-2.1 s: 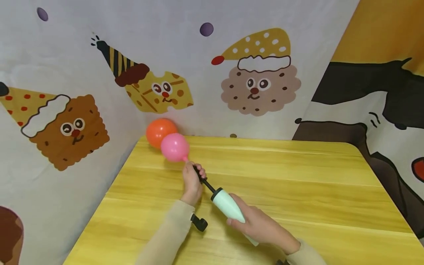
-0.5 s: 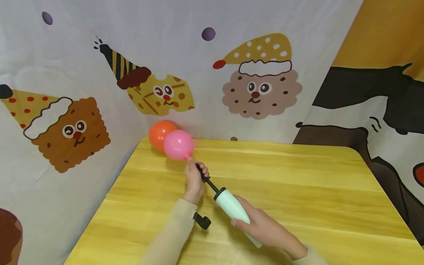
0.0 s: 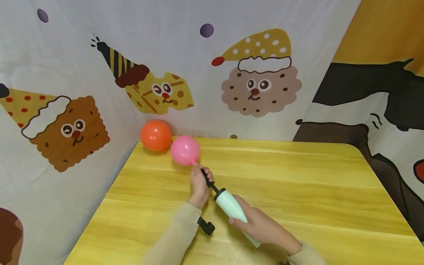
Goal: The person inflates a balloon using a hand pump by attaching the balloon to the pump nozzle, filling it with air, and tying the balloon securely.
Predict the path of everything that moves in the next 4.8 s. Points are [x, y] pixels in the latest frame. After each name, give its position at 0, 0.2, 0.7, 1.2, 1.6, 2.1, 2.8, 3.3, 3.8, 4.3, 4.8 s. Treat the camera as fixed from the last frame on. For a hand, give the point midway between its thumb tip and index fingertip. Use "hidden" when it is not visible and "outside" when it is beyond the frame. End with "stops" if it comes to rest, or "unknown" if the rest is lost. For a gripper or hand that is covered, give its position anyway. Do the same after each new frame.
pink balloon: [185, 150] [191, 152] [173, 143] [185, 148] [188, 149] [169, 148] [186, 150] [167, 141] [184, 146] [183, 147] [170, 146]
mint green hand pump: [230, 207] [227, 200] [235, 207] [227, 200] [225, 197] [235, 212] [226, 198] [244, 209] [233, 200] [229, 198] [239, 208]
left hand: [200, 165] [207, 168] [191, 156] [201, 163] [202, 163] [184, 159] [203, 164] [188, 152] [202, 163] [199, 161] [190, 159]
right hand: [231, 207] [227, 202] [237, 208] [228, 201] [226, 198] [238, 214] [229, 200] [248, 212] [234, 201] [232, 199] [242, 209]

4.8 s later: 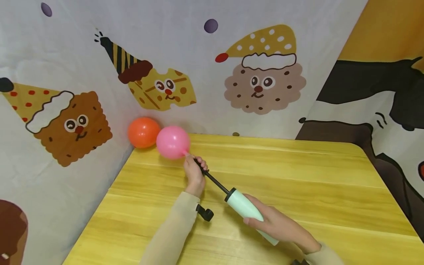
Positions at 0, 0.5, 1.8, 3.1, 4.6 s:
pink balloon: [173, 143] [186, 149] [190, 145] [189, 142] [181, 145]
mint green hand pump: [241, 205] [231, 195] [233, 193] [235, 195] [238, 199]
left hand: [193, 156] [207, 164] [210, 161] [206, 158] [202, 157]
right hand: [244, 207] [232, 196] [236, 195] [237, 197] [240, 198]

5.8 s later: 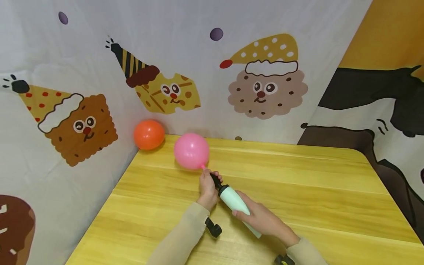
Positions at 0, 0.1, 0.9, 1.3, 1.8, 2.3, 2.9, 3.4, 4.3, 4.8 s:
pink balloon: [191, 152] [191, 152] [199, 143] [207, 138] [212, 141] [222, 146] [234, 152] [234, 150] [228, 163] [220, 166]
mint green hand pump: [233, 201] [234, 201] [299, 190] [314, 190] [312, 191] [311, 194] stops
left hand: [212, 170] [211, 169] [212, 162] [213, 166] [217, 169] [229, 175] [239, 181] [240, 187] [241, 181] [245, 179]
right hand: [235, 201] [237, 202] [304, 200] [322, 198] [319, 191] [260, 182] [234, 174] [234, 174] [241, 184] [241, 186]

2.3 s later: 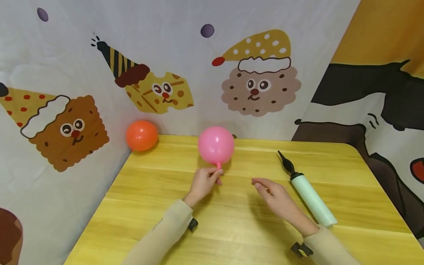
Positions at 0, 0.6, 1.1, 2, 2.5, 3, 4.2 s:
pink balloon: [216, 146] [229, 151] [229, 149] [223, 162] [215, 166] [212, 169] [210, 167]
left hand: [224, 174] [235, 180] [236, 187] [236, 180] [241, 178] [237, 181] [232, 185]
right hand: [255, 181] [229, 173] [230, 173] [237, 183] stops

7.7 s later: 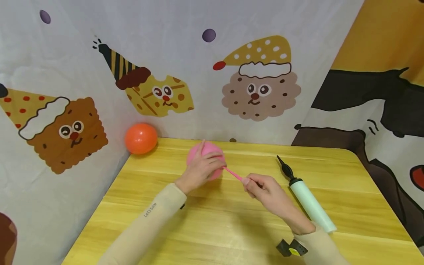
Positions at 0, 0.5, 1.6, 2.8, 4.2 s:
pink balloon: [206, 161] [216, 180] [225, 204] [223, 182] [224, 210]
left hand: [225, 169] [234, 181] [234, 167] [238, 181] [237, 189]
right hand: [247, 188] [266, 160] [240, 183] [235, 185] [238, 187]

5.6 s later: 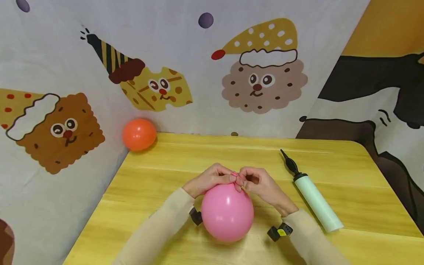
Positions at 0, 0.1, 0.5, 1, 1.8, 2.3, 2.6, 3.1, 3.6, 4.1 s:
pink balloon: [227, 212] [229, 212] [228, 214] [228, 206] [231, 204] [234, 204] [237, 206] [243, 205] [232, 214] [239, 199]
left hand: [240, 183] [242, 181] [242, 180] [238, 172] [239, 171] [240, 171] [243, 171] [247, 167] [245, 179] [243, 167]
right hand: [244, 187] [245, 185] [243, 185] [239, 177] [239, 175] [243, 175] [246, 177] [251, 173] [255, 190] [248, 172]

